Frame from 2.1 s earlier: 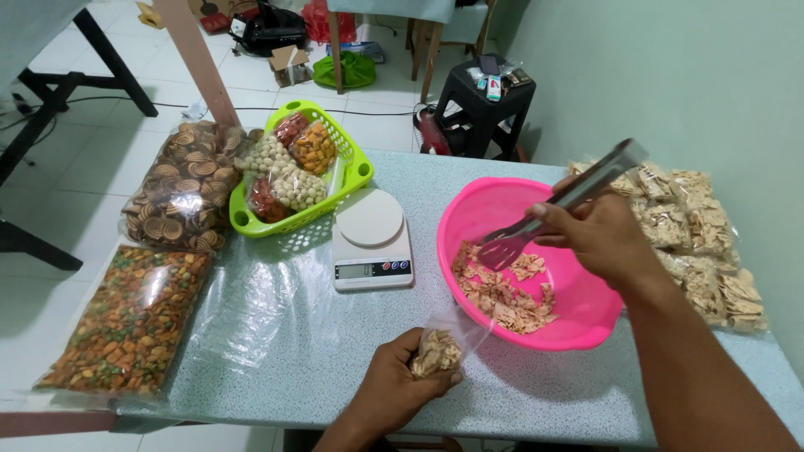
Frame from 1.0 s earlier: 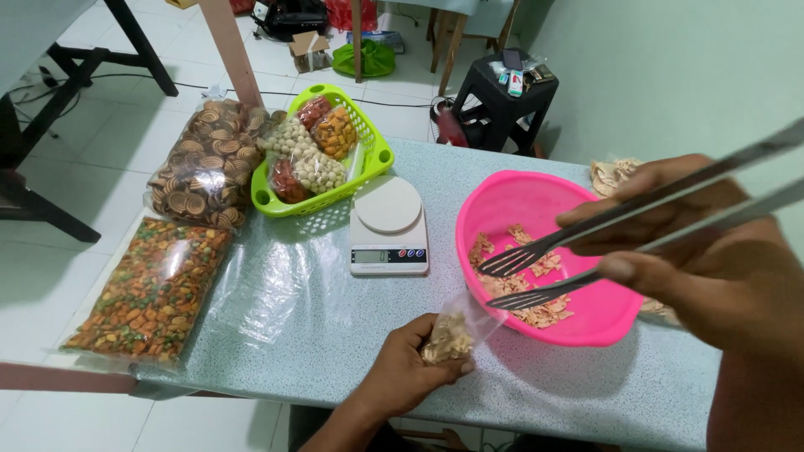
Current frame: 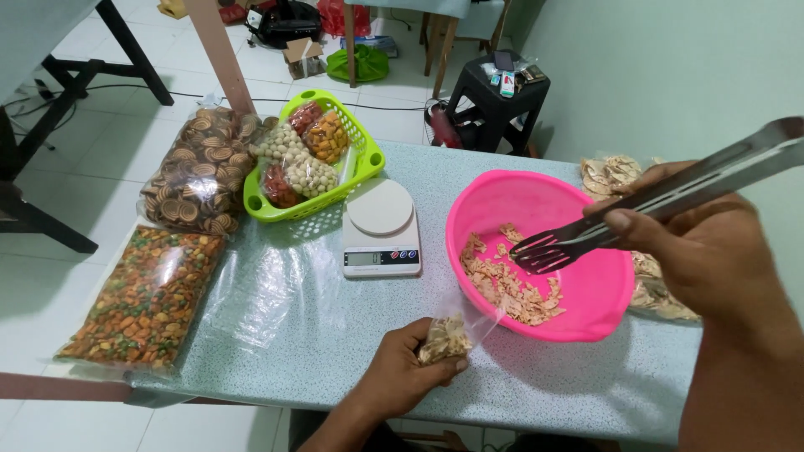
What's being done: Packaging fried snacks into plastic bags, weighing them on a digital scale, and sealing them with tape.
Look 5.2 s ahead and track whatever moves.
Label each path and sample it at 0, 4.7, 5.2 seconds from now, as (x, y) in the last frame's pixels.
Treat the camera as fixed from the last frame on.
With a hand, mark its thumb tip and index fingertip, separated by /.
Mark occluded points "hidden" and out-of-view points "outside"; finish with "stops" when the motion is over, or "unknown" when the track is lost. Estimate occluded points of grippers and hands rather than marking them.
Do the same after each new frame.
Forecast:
metal tongs: (660, 201) (687, 393) (709, 391)
small clear bag of fried chips: (446, 339) (385, 198) (385, 198)
right hand: (609, 221)/(628, 193) (709, 372)/(678, 368) (723, 384)/(690, 368)

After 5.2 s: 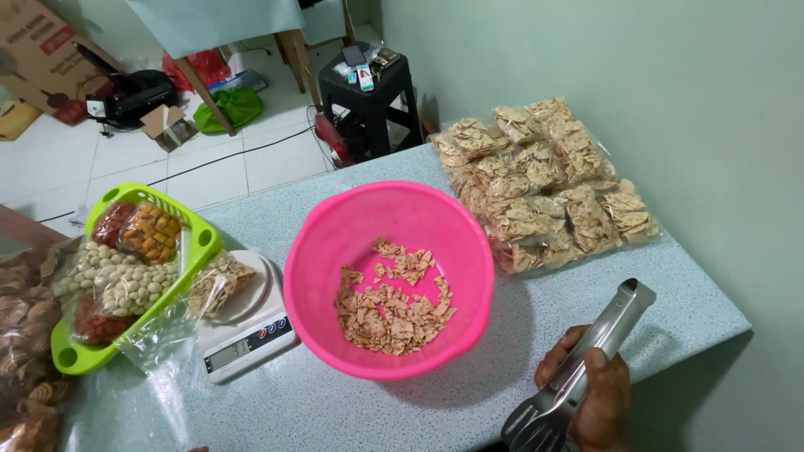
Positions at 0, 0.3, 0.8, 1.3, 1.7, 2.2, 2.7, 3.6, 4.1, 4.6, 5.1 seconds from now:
metal tongs: (584, 364) (599, 357) (524, 294) (466, 339) (400, 390) (448, 403) (462, 375) (559, 360) (554, 356) stops
small clear bag of fried chips: (219, 286) (219, 286) (220, 295) (219, 338) outside (368, 441) (371, 440) (337, 305) (322, 295) (319, 289) (324, 306)
right hand: (590, 355)/(566, 341) (617, 352)/(578, 343) (579, 325)/(544, 297) unknown

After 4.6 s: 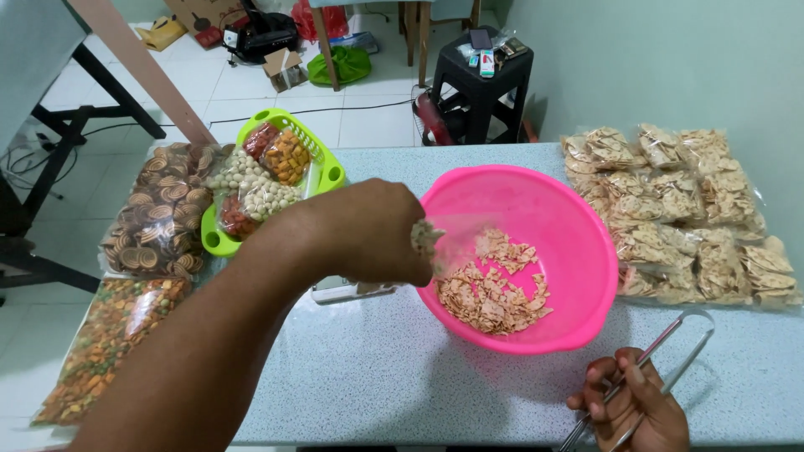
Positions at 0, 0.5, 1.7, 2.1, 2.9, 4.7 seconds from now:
metal tongs: (643, 379) (641, 374) (639, 368) (640, 366) (641, 370) (465, 261)
small clear bag of fried chips: (436, 242) (433, 258) (337, 228) (332, 229) (332, 230) (461, 424)
left hand: (424, 279)/(400, 268) (415, 293)/(388, 281) (322, 210)/(319, 212) (289, 236)/(276, 245) (284, 237)/(283, 259) outside/(451, 406)
right hand: (629, 365)/(620, 368) (630, 365)/(619, 365) (636, 363)/(614, 365) (632, 367)/(613, 364) (638, 362)/(617, 363) (469, 417)/(474, 383)

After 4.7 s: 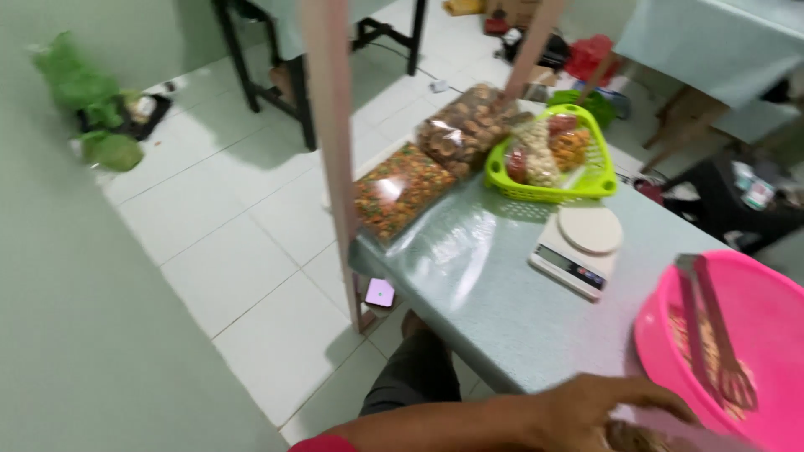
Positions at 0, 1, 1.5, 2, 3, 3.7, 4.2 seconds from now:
small clear bag of fried chips: (647, 434) (704, 436) (692, 426) (684, 425) (670, 428) outside outside
left hand: outside/(686, 409) (631, 432)/(645, 415) (621, 402)/(630, 396) (632, 392)/(631, 396) (625, 443)/(642, 404) (597, 420)/(617, 391) (580, 425)/(590, 393)
right hand: (617, 442)/(641, 422) (674, 439)/(692, 427) (669, 429)/(682, 417) (676, 442)/(707, 446) (605, 448)/(637, 419) outside outside

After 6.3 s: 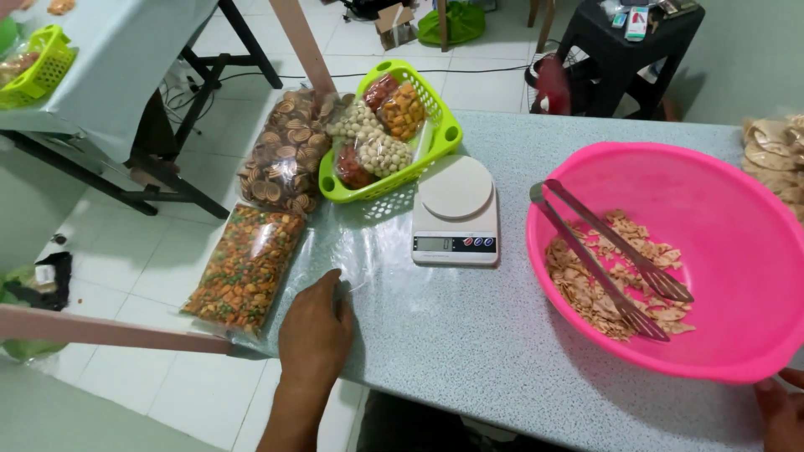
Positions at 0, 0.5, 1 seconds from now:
empty clear plastic bag: (329, 261) (522, 411) (574, 432)
left hand: (346, 301)/(338, 270) (493, 436)/(511, 422) outside/(552, 422)

